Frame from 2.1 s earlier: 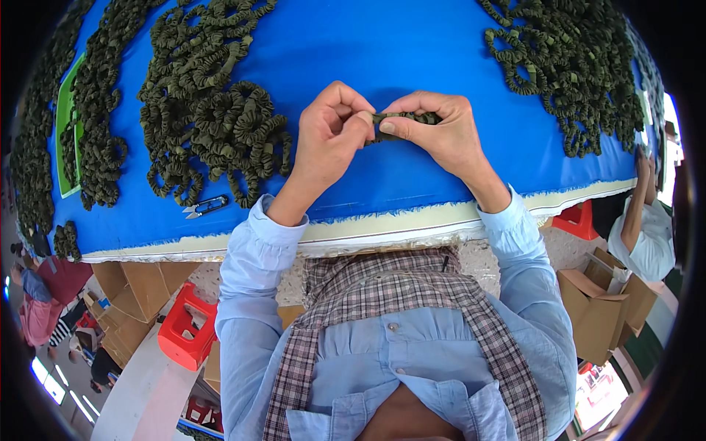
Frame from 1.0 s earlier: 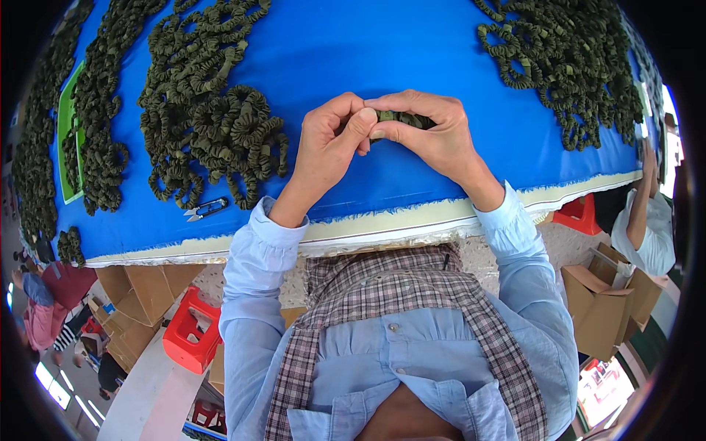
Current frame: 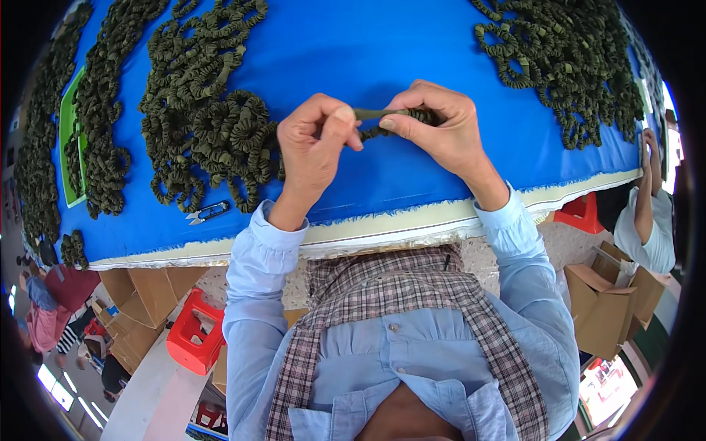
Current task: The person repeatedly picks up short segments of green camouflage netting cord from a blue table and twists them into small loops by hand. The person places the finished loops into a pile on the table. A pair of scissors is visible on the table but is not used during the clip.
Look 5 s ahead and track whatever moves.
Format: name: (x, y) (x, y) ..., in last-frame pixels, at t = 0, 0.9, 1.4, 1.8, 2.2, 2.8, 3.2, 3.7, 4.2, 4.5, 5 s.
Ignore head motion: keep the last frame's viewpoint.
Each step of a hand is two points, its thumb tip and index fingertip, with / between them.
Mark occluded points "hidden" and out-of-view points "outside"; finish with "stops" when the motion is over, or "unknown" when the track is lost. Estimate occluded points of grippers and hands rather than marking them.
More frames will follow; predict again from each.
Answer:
left hand: (345, 108)/(354, 116) (347, 112)/(332, 120) (363, 115)/(354, 124) (350, 108)/(345, 106) (365, 114)/(364, 113) (373, 127)/(372, 116) (362, 120)/(363, 101) (356, 120)/(365, 109) (366, 119)/(362, 133) (362, 117)/(362, 133) (363, 112)/(369, 120)
right hand: (390, 123)/(390, 113) (434, 71)/(414, 68) (369, 147)/(368, 118) (382, 130)/(381, 123) (416, 95)/(411, 84) (412, 95)/(407, 86) (379, 135)/(376, 123) (396, 127)/(395, 120) (387, 128)/(385, 113) (385, 130)/(385, 123) (391, 130)/(386, 101)

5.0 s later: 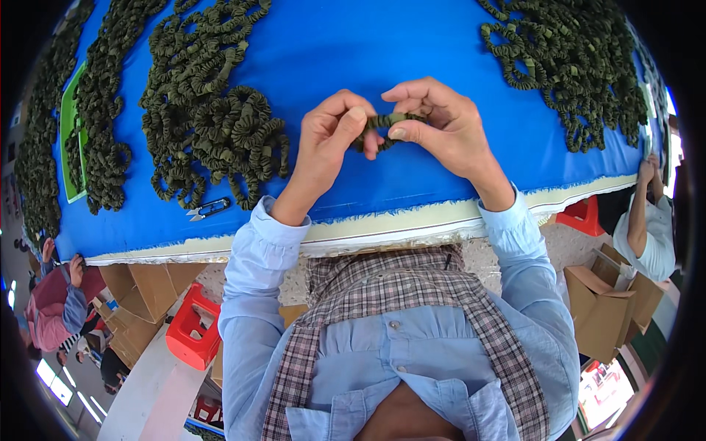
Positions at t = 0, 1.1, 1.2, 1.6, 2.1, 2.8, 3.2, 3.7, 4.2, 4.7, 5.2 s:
left hand: (367, 111)/(372, 118) (347, 102)/(346, 114) (360, 109)/(357, 119) (372, 116)/(361, 121) (364, 115)/(353, 113) (361, 117)/(354, 107) (330, 107)/(323, 102) (366, 117)/(367, 125) (372, 122)/(368, 137) (355, 114)/(350, 132) (361, 119)/(361, 136)
right hand: (395, 129)/(390, 99) (400, 131)/(384, 98) (381, 151)/(376, 101) (379, 134)/(375, 127) (389, 132)/(386, 124) (380, 136)/(378, 123) (401, 122)/(403, 119) (406, 103)/(391, 88) (376, 139)/(380, 116) (399, 125)/(398, 118) (412, 106)/(404, 81)

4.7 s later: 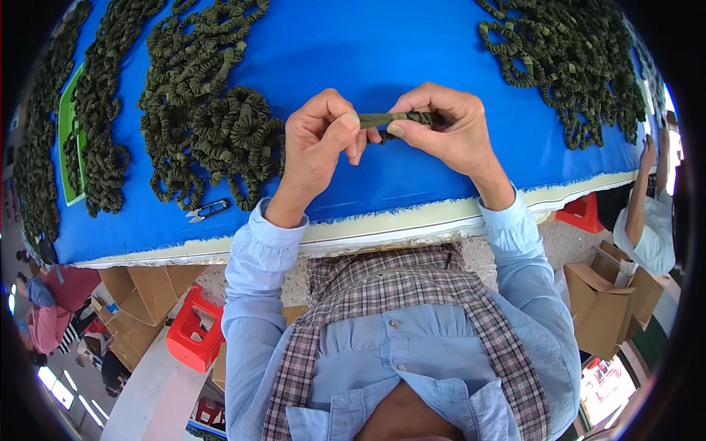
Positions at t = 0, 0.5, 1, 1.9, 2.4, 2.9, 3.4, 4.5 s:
dark green ruched fabric loop: (395, 122) (389, 126) (398, 131) (388, 131) (368, 118) (380, 129) (386, 125) (380, 126)
left hand: (354, 113)/(349, 132) (361, 118)/(360, 135) (374, 121)/(371, 134) (376, 112)/(374, 119) (341, 94)/(344, 95) (355, 99)/(359, 109) (352, 99)/(350, 115) (371, 118)/(371, 127)
right hand: (399, 124)/(397, 117) (411, 105)/(403, 80) (379, 136)/(379, 120) (394, 113)/(380, 101) (398, 111)/(383, 90) (392, 109)/(380, 92) (421, 104)/(412, 97) (402, 119)/(394, 85)

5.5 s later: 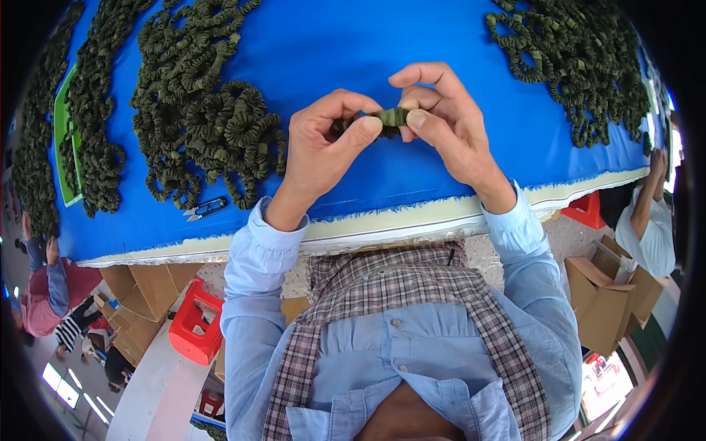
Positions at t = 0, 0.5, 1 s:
right hand: (414, 116)/(397, 85) (382, 132)/(383, 111) (386, 134)/(391, 121)

